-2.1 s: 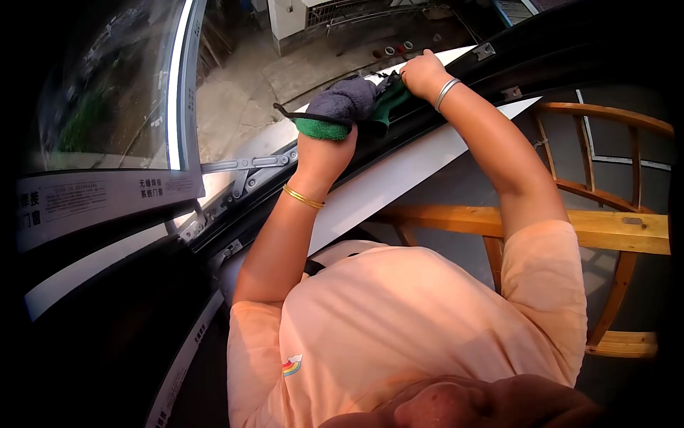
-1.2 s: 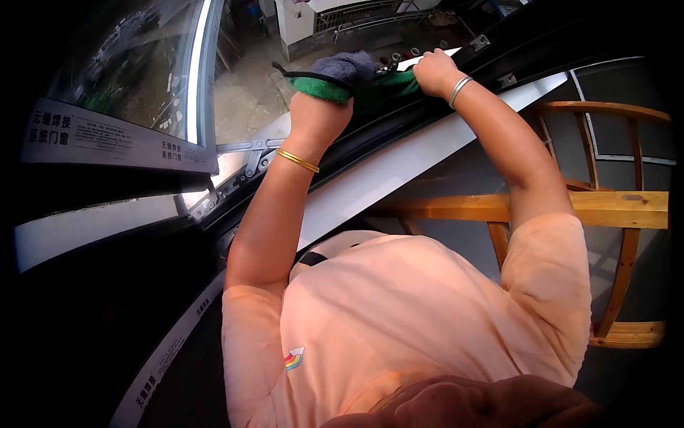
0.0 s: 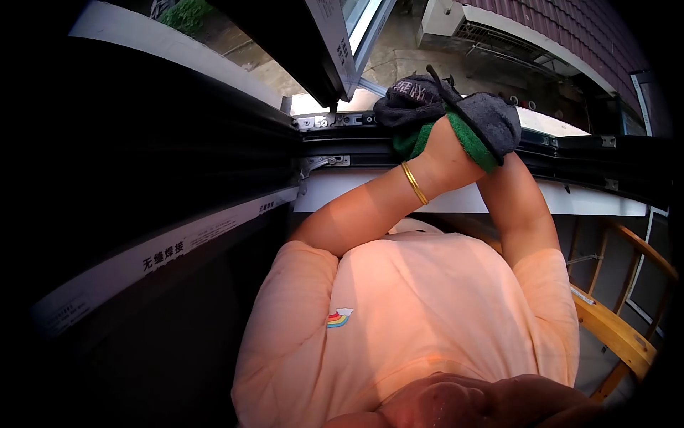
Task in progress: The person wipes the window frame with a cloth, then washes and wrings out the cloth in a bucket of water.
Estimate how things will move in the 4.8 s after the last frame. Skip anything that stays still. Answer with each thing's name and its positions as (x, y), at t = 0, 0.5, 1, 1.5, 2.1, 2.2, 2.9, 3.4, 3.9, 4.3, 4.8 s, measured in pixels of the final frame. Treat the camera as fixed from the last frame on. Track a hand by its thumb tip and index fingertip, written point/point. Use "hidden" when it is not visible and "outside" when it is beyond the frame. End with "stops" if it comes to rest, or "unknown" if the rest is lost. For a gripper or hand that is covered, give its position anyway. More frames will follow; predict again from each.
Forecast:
green and gray cleaning cloth: (449, 116) (445, 110) (495, 70) (420, 101) (433, 80) (423, 78) (376, 109) (368, 117) (371, 114) (421, 142) (509, 115)
left hand: (494, 146)/(512, 133) (485, 145)/(500, 121) (523, 80)/(531, 68) (475, 123)/(482, 122) (484, 101)/(491, 92) (476, 103)/(483, 93) (420, 135)/(430, 123) (402, 145)/(422, 134) (423, 182)/(436, 173) (488, 233)/(525, 220) outside
right hand: (454, 104)/(458, 90) (451, 86)/(456, 72) (424, 91)/(428, 75) (398, 104)/(401, 85) (400, 104)/(403, 83) (411, 106)/(415, 86) (316, 121)/(324, 102) (309, 121)/(313, 107) (291, 106)/(286, 103) (262, 150)/(259, 134) (522, 203)/(512, 198)

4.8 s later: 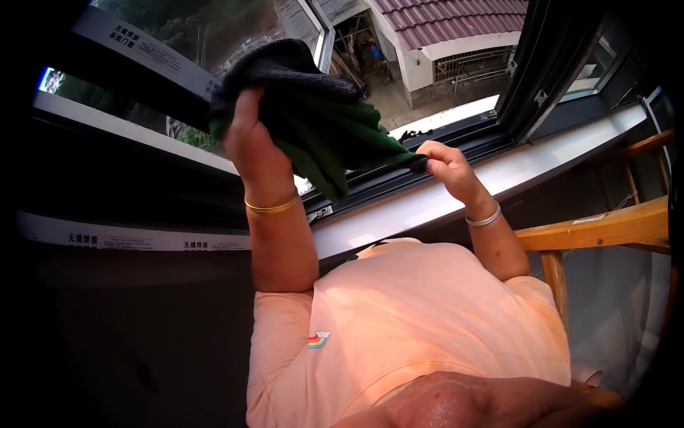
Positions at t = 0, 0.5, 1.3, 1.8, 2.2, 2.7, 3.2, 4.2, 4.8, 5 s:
green and gray cleaning cloth: (315, 118) (330, 136) (233, 187) (299, 210) (282, 206) (341, 172) (510, 311) outside outside outside
left hand: (251, 85)/(265, 65) (285, 106)/(299, 90) (247, 207)/(263, 179) (281, 213)/(297, 199) (271, 227)/(292, 207) (300, 170)/(334, 160) (454, 338)/(486, 323) (532, 299)/(534, 304) outside outside
right hand: (427, 165)/(419, 167) (395, 156)/(387, 134) (206, 163)/(196, 135) (258, 189)/(265, 183) (248, 173)/(235, 172) (338, 182)/(346, 135) (519, 344)/(545, 288) outside outside outside

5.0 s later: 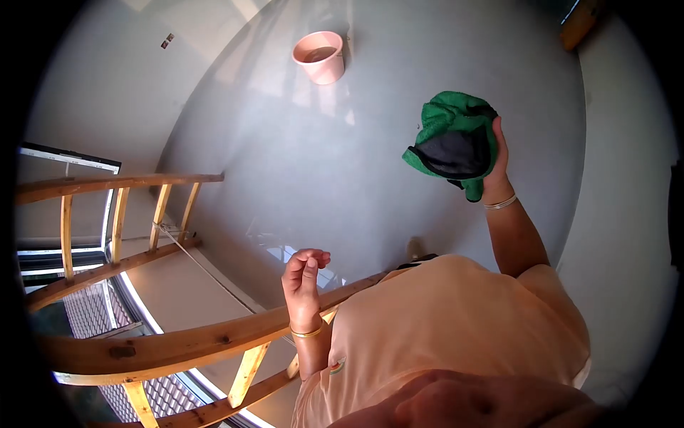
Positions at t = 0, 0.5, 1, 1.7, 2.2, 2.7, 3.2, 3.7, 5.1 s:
green and gray cleaning cloth: (454, 141) (436, 120) (364, 85) (348, 107) (353, 121) (355, 117) (349, 106) (359, 119) (349, 110)
left hand: (311, 259)/(316, 253) (272, 162)/(278, 164) (298, 97)/(303, 98) (351, 110)/(347, 111) (355, 121)/(357, 132) (350, 115)/(355, 115) (345, 105)/(351, 105) (344, 116)/(350, 116) (341, 107)/(345, 111)
right hand: (499, 116)/(467, 109) (460, 104)/(442, 96) (378, 68)/(369, 71) (365, 110)/(371, 105) (359, 118)/(359, 117) (352, 108)/(357, 108) (345, 106)/(348, 105) (366, 104)/(370, 110) (348, 108)/(345, 107)

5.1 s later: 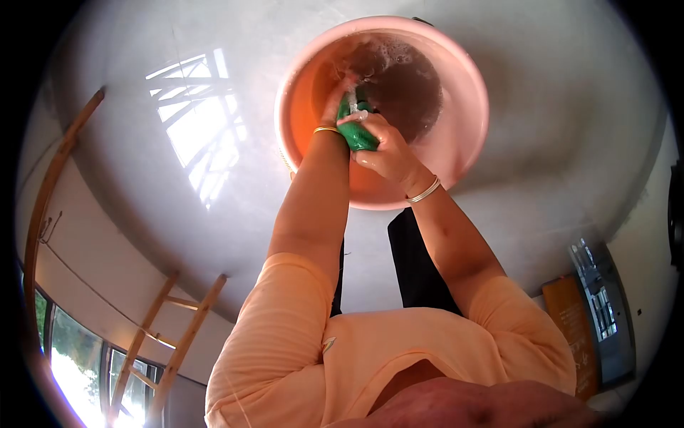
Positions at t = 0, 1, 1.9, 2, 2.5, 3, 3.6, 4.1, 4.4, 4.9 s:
green and gray cleaning cloth: (358, 123) (399, 103) (399, 103) (399, 103) (391, 101) (381, 134) (346, 165) (358, 191) (375, 127) (378, 98)
left hand: (347, 73)/(353, 76) (336, 77)/(338, 75) (323, 65)/(336, 51) (329, 67)/(341, 51) (294, 95)/(310, 80) (307, 80)/(320, 73) (320, 65)/(326, 66) (320, 70)/(324, 67) (312, 70)/(318, 66) (336, 97)/(337, 97)
right hand: (354, 153)/(351, 132) (392, 69)/(395, 58) (369, 217)/(349, 205) (365, 180)/(352, 160) (359, 104)/(359, 91) (378, 138)/(389, 122) (328, 152)/(342, 145) (342, 208)/(362, 202) (366, 96)/(379, 87) (394, 105)/(393, 92)

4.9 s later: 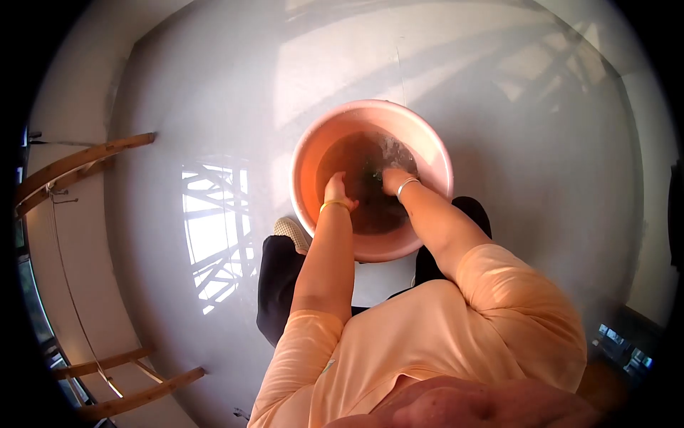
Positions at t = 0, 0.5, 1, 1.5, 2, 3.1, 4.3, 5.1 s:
green and gray cleaning cloth: (374, 180) (361, 201) (373, 164) (349, 172) (359, 176) (348, 185) (343, 170) (346, 190)
left hand: (341, 170)/(342, 177) (350, 164)/(354, 157) (351, 150)/(367, 148) (329, 152)/(351, 151) (347, 155)/(357, 154) (333, 159)/(345, 156) (362, 178)/(343, 164) (339, 159)/(354, 161)
right hand: (387, 187)/(387, 179) (342, 219)/(343, 215) (366, 138)/(381, 140) (354, 191)/(343, 169) (352, 163)/(359, 158) (342, 199)/(336, 176) (362, 186)/(367, 158) (336, 204)/(334, 194)

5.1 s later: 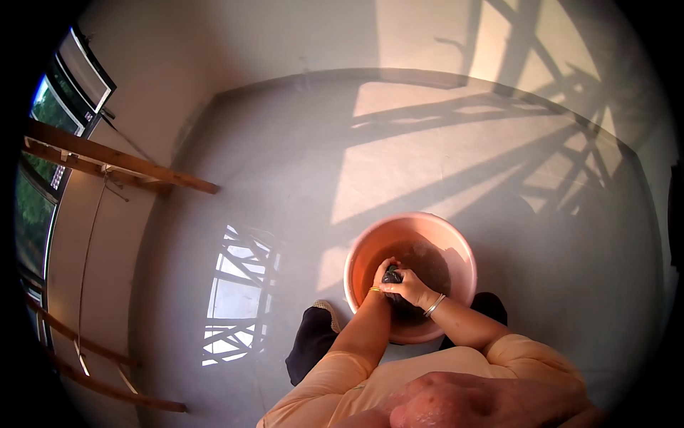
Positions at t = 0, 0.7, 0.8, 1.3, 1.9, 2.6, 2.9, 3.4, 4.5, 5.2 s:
green and gray cleaning cloth: (393, 280) (399, 265) (401, 268) (396, 276) (424, 281) (422, 262) (414, 287) (396, 274) (399, 281) (415, 274)
left hand: (390, 256)/(401, 260) (390, 260)/(384, 265) (394, 263)/(387, 265) (392, 254)/(401, 258) (416, 249)/(419, 253) (393, 269)/(384, 267) (393, 308)/(393, 308) (384, 261)/(398, 265) (390, 305)/(392, 302) (423, 278)/(414, 270)
right hand: (384, 289)/(383, 282) (410, 276)/(423, 272) (412, 284)/(423, 280) (389, 291)/(391, 286) (420, 261)/(424, 246) (445, 233)/(446, 230) (421, 303)/(425, 278) (392, 274)/(393, 263) (420, 283)/(421, 277) (424, 272)/(423, 269)

